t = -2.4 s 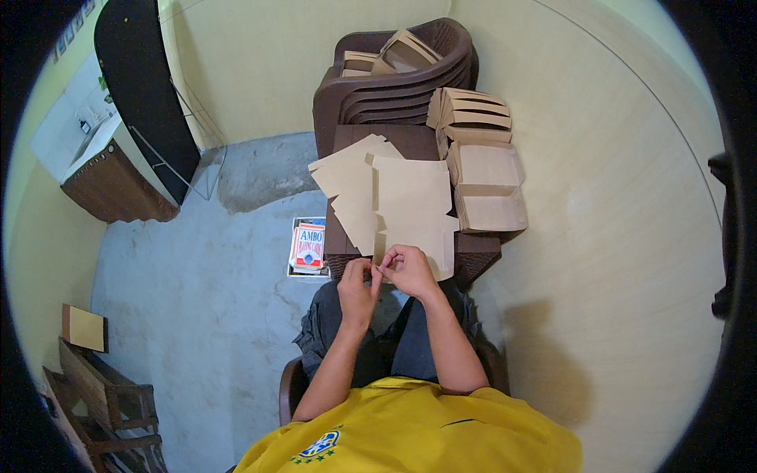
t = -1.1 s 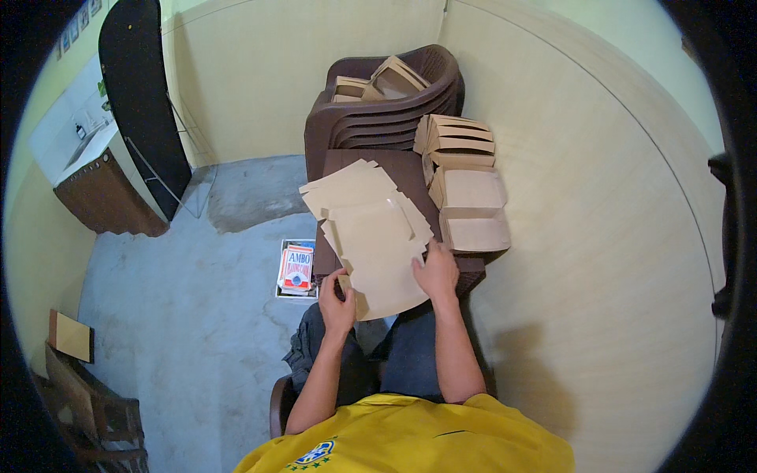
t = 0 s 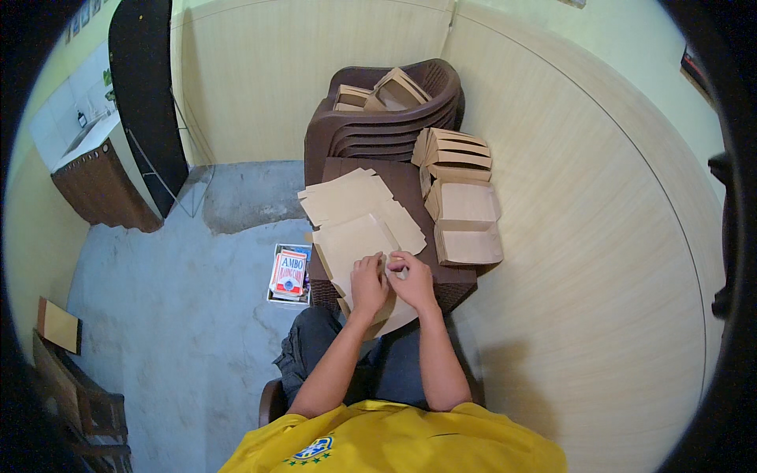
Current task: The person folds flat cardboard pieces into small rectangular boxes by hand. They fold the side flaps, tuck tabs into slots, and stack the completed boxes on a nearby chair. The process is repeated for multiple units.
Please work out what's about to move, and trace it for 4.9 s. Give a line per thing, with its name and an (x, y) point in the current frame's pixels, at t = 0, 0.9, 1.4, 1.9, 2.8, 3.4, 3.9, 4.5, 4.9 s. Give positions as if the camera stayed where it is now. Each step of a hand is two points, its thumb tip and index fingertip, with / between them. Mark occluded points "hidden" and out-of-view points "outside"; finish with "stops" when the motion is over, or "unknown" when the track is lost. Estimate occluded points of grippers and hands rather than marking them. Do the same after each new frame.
brown cardboard clamshell box: (365, 263) (357, 264) (349, 277) (347, 278) (377, 242) (406, 247) (429, 261) (418, 276) (417, 277)
left hand: (385, 272)/(380, 256) (397, 267)/(395, 260) (367, 260)/(370, 255) (373, 272)/(374, 262) (326, 262)/(320, 254) (370, 277)/(356, 242) (371, 270)/(365, 262) (370, 274)/(362, 276) (371, 279)/(362, 279)
right hand: (393, 270)/(393, 258) (407, 262)/(411, 260) (397, 265)/(402, 261) (384, 273)/(385, 268) (414, 266)/(416, 265) (379, 258)/(385, 257) (384, 268)/(389, 255) (379, 275)/(387, 259) (377, 279)/(385, 265)

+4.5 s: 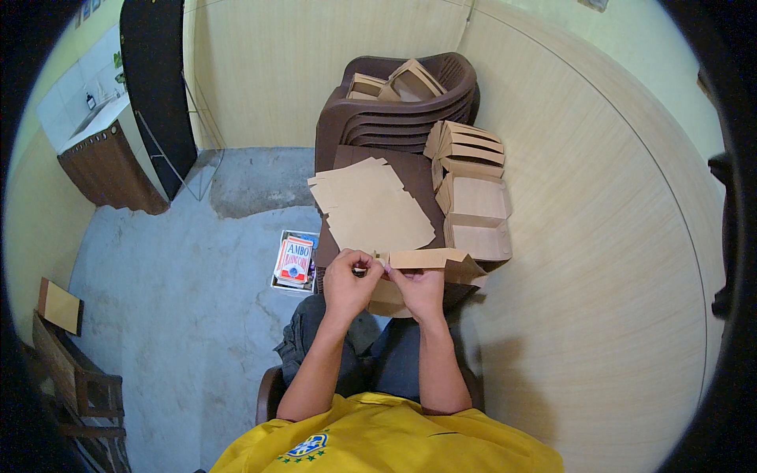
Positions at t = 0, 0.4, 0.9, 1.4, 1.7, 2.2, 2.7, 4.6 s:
brown cardboard clamshell box: (426, 270) (425, 270) (421, 267) (420, 269) (426, 273) (381, 261) (395, 289) (389, 304)
left hand: (377, 264)/(370, 266) (378, 270)/(369, 270) (377, 270)/(372, 265) (381, 271)/(373, 248) (378, 269)/(381, 239) (341, 266)/(340, 251) (391, 251)/(383, 232) (400, 271)/(400, 257)
right hand: (386, 267)/(396, 251) (384, 270)/(394, 256) (387, 273)/(394, 259) (388, 262)/(395, 249) (385, 264)/(389, 256) (446, 254)/(464, 240) (411, 270)/(416, 237) (412, 269)/(416, 264)

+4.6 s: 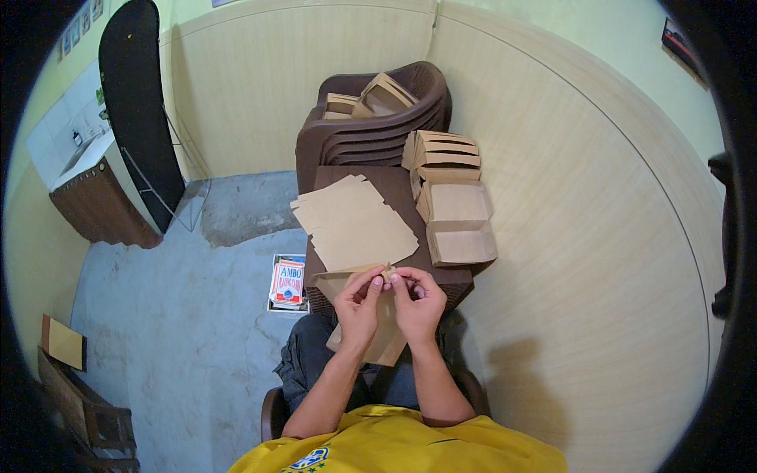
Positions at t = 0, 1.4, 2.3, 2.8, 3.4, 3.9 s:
brown cardboard clamshell box: (376, 313) (366, 301) (390, 260) (397, 233) (385, 241) (387, 248)
left hand: (384, 280)/(382, 266) (374, 283)/(341, 261) (403, 280)/(403, 264) (415, 300)/(423, 268) (398, 290)/(392, 269) (403, 297)/(405, 283)
right hand: (395, 277)/(398, 272) (386, 293)/(401, 266) (434, 277)/(437, 263) (413, 284)/(420, 275) (416, 280)/(418, 272) (417, 288)/(420, 282)

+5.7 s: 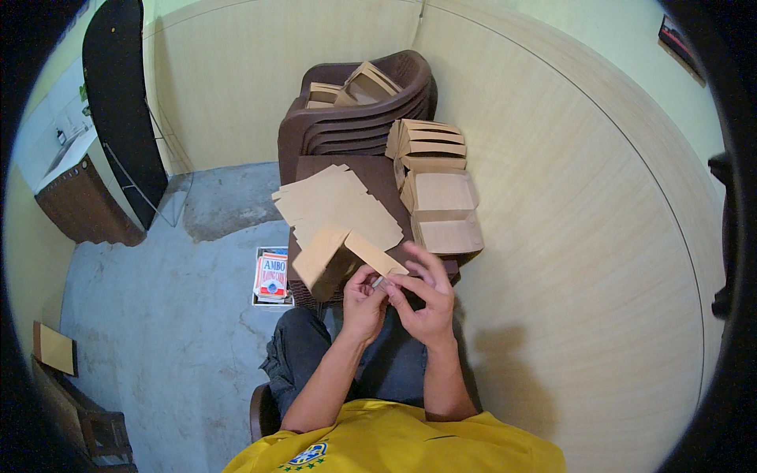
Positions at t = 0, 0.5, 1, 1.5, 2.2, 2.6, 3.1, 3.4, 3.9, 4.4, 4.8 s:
brown cardboard clamshell box: (341, 263) (341, 269) (375, 295) (373, 304) (367, 291) (439, 226) (442, 213) (445, 211) (451, 207) (448, 212) (446, 212)
left hand: (388, 277)/(384, 266) (375, 272)/(374, 265) (343, 283)/(312, 245) (325, 310)/(353, 266) (350, 309)/(352, 253) (330, 272)/(337, 256) (337, 270)/(343, 266) (424, 244)/(410, 235) (427, 242)/(419, 231) (425, 245)/(413, 234) (423, 247)/(408, 230)
right hand: (391, 286)/(393, 272) (378, 296)/(385, 260) (431, 268)/(431, 243) (427, 267)/(432, 241) (383, 282)/(388, 274) (457, 222)/(450, 210) (447, 228)/(444, 199) (438, 237)/(442, 199) (444, 237)/(453, 199) (434, 245)/(448, 203) (430, 249)/(446, 205)

